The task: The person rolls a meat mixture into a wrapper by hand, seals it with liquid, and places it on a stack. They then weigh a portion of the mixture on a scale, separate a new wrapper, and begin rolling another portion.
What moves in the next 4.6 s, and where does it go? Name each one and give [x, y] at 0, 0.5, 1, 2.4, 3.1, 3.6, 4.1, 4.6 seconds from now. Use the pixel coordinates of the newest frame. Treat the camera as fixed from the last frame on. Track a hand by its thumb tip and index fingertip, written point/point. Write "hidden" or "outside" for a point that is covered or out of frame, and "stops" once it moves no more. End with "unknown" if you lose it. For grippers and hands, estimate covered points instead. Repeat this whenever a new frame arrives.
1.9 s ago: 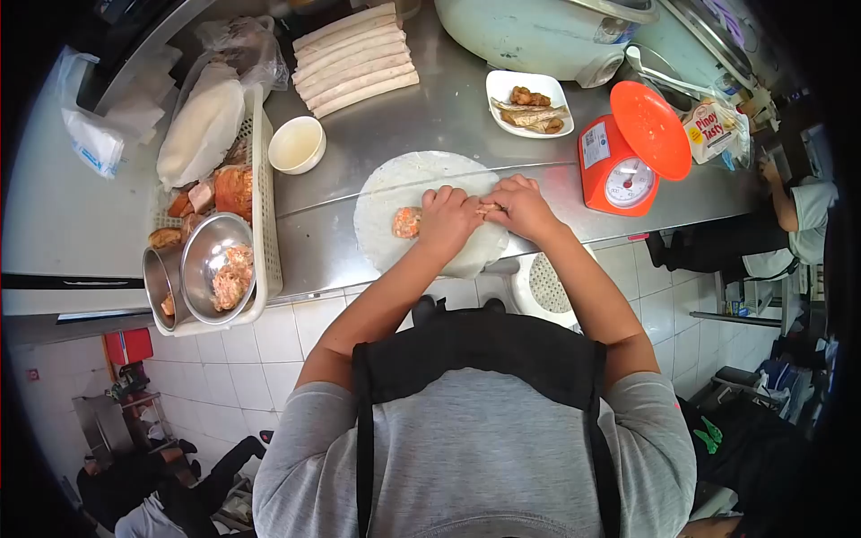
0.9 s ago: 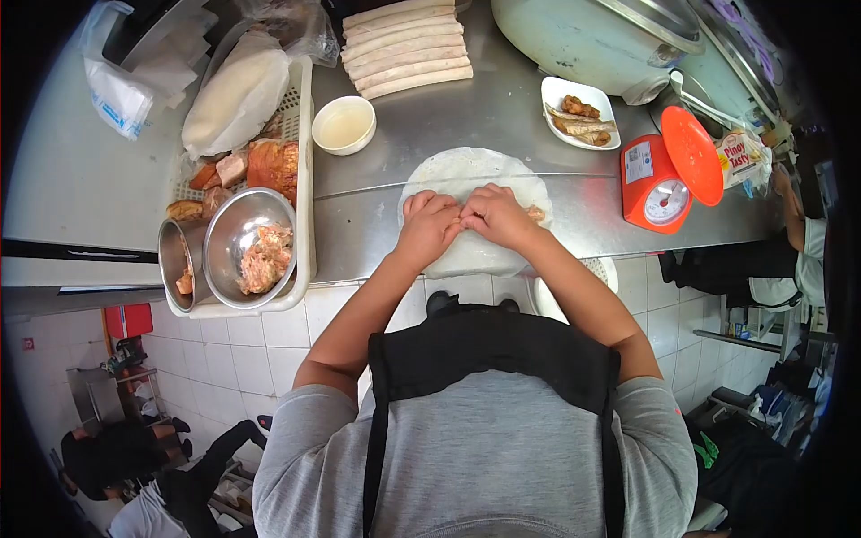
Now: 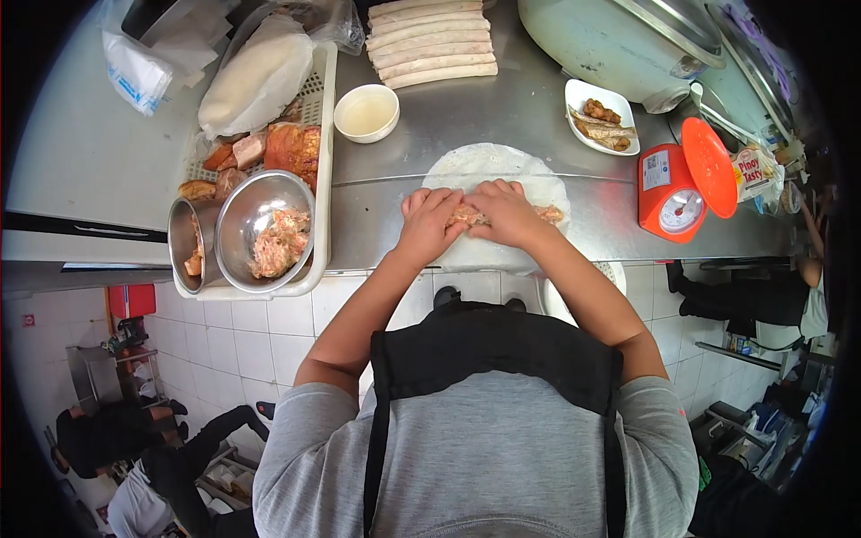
left hand: [461, 223]/[463, 201] [451, 226]/[453, 205] [439, 228]/[441, 206] [478, 227]/[480, 210] [503, 223]/[505, 208] [466, 256]/[464, 219] [471, 212]/[470, 204] [473, 189]/[457, 187]
right hand: [472, 223]/[471, 210] [460, 223]/[460, 214] [453, 227]/[452, 213] [488, 228]/[486, 210] [515, 227]/[511, 210] [565, 246]/[561, 214] [551, 209]/[552, 203] [519, 222]/[515, 205]

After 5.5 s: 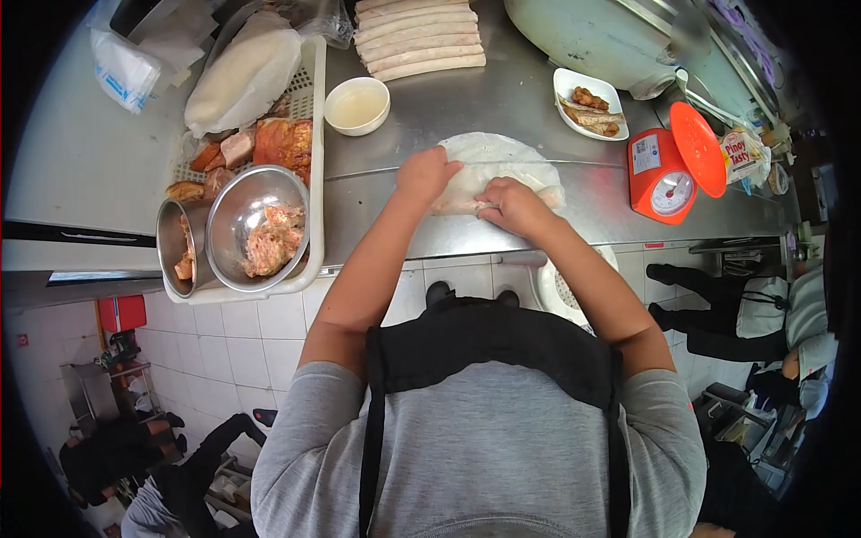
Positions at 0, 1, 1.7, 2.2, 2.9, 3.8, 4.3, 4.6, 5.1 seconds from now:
left hand: [461, 172]/[441, 169] [446, 163]/[429, 160] [465, 157]/[452, 136] [486, 165]/[472, 134] [517, 164]/[503, 131] [510, 159]/[502, 132] [453, 221]/[450, 204] [449, 204]/[447, 188] [481, 206]/[481, 190]
right hand: [483, 218]/[478, 200] [424, 229]/[426, 215] [435, 231]/[432, 211] [500, 220]/[498, 201] [531, 218]/[534, 199] [513, 224]/[516, 205] [536, 220]/[538, 204] [538, 204]/[540, 191] [502, 208]/[501, 190]

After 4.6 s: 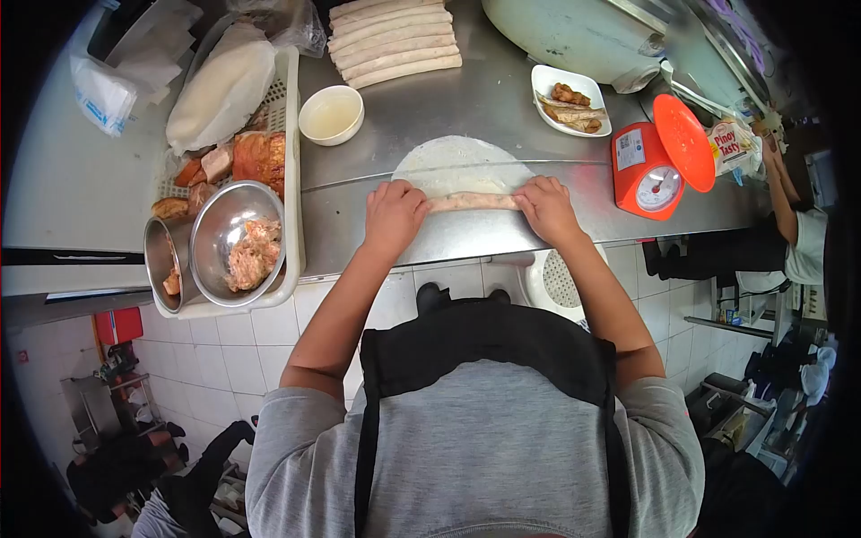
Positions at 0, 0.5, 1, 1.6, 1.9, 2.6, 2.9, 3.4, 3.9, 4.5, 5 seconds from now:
spring roll wrapper with meat filling: [467, 192] [465, 191] [456, 191] [467, 197] [455, 198] [465, 187] [463, 179] [463, 182] [465, 173] [462, 168] [432, 171]
left hand: [425, 210]/[422, 195] [458, 211]/[457, 195] [416, 214]/[412, 195] [410, 221]/[409, 201] [405, 222]/[403, 197] [422, 199]/[415, 193] [440, 189]/[438, 175] [454, 195]/[454, 180] [427, 177]/[423, 171] [457, 181]/[455, 164] [413, 186]/[406, 170]
right hand: [517, 206]/[519, 193] [480, 212]/[478, 194] [454, 209]/[451, 189] [423, 221]/[422, 205] [462, 217]/[461, 201] [517, 191]/[516, 184] [479, 196]/[474, 179] [470, 195]/[465, 179] [510, 171]/[509, 167] [485, 183]/[480, 164] [467, 179]/[466, 158]

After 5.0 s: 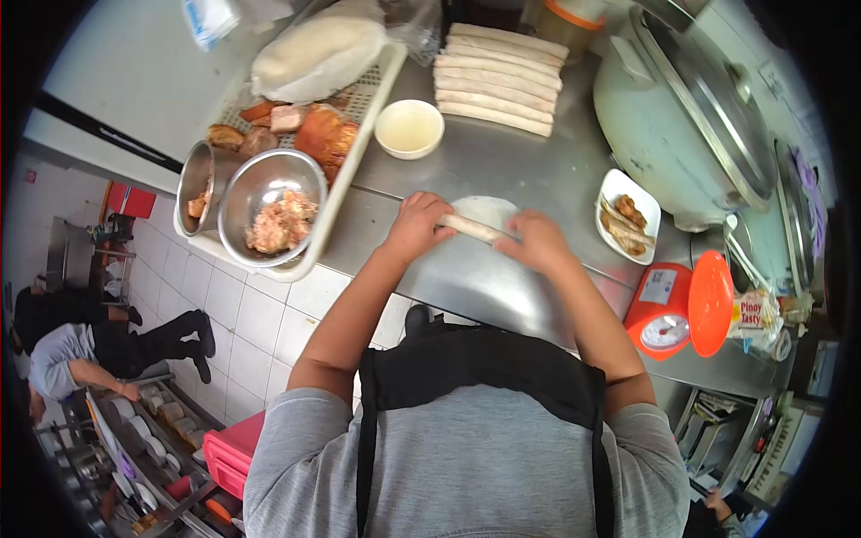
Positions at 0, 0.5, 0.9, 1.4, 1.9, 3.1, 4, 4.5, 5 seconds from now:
spring roll wrapper with meat filling: [475, 227] [459, 224] [504, 241] [509, 241] [503, 238] [491, 235] [486, 235] [459, 222] [492, 237]
left hand: [451, 232]/[452, 215] [440, 229]/[439, 209] [473, 243]/[474, 217] [482, 243]/[484, 224] [480, 242]/[484, 224] [448, 230]/[448, 213] stops
right hand: [502, 250]/[511, 230] [393, 158]/[412, 139] [547, 213]/[536, 222] [533, 271]/[523, 227] [526, 267]/[516, 225] [506, 243]/[507, 204] [419, 174]/[423, 141] [454, 236]/[450, 212] [534, 274]/[539, 232]

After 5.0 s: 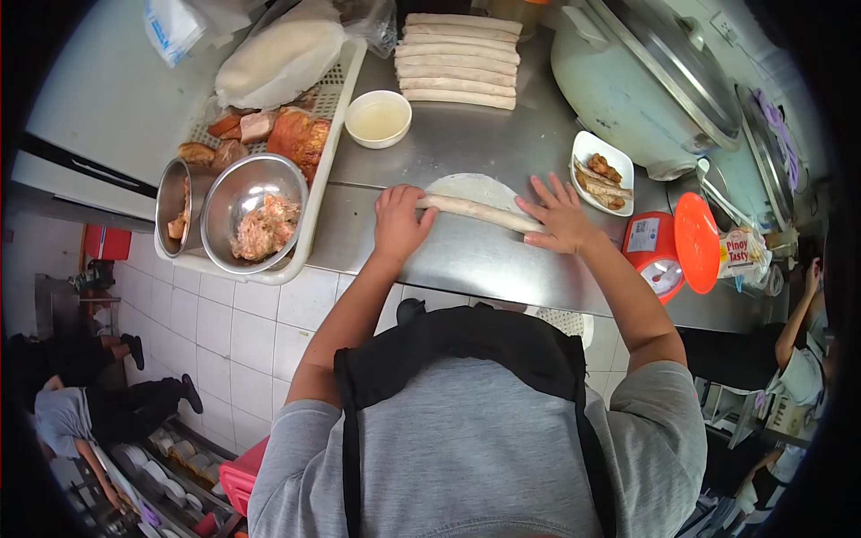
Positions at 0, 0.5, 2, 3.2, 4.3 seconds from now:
spring roll wrapper with meat filling: [475, 210] [485, 211] [493, 181] [512, 195] [516, 190]
left hand: [431, 211]/[422, 195] [460, 216]/[466, 197] [484, 186]/[489, 174] [546, 186]/[550, 181] [549, 158]/[547, 149]
right hand: [522, 240]/[519, 200] [505, 233]/[506, 211] [495, 195]/[497, 175] [555, 162]/[540, 146] [531, 204]/[549, 157]

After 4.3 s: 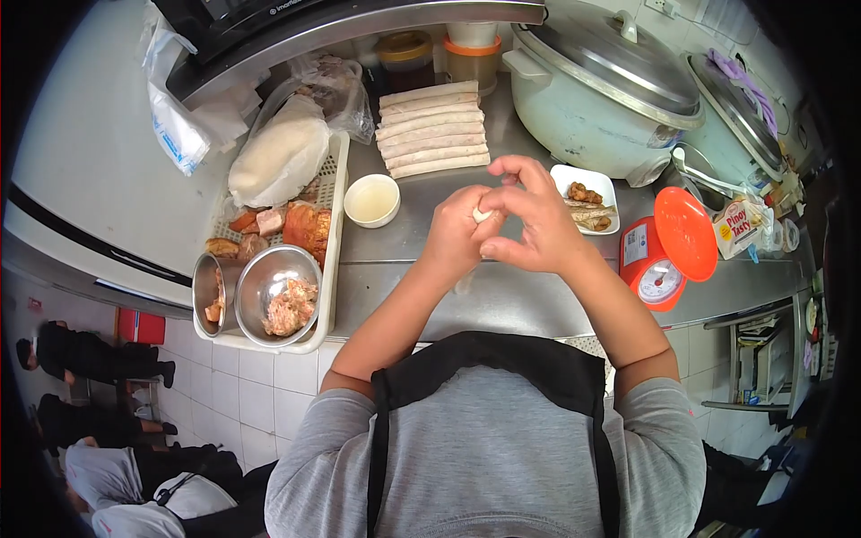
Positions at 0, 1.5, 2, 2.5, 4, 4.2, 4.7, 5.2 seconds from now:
spring roll wrapper with meat filling: [474, 242] [487, 238] [482, 252] [474, 230] [456, 249] [439, 244] [421, 129] [371, 139]
left hand: [500, 207]/[497, 199] [514, 226]/[511, 209] [510, 225]/[511, 221] [496, 228]/[487, 215] [488, 230]/[483, 232] [434, 205]/[449, 218] [274, 247]/[282, 228] [240, 301]/[216, 301]
right hand: [481, 251]/[489, 208] [522, 238]/[520, 196] [522, 249]/[503, 218] [495, 227]/[485, 216] [473, 290]/[462, 229] [457, 285]/[442, 230] [439, 143]/[429, 123] [315, 203]/[305, 195]

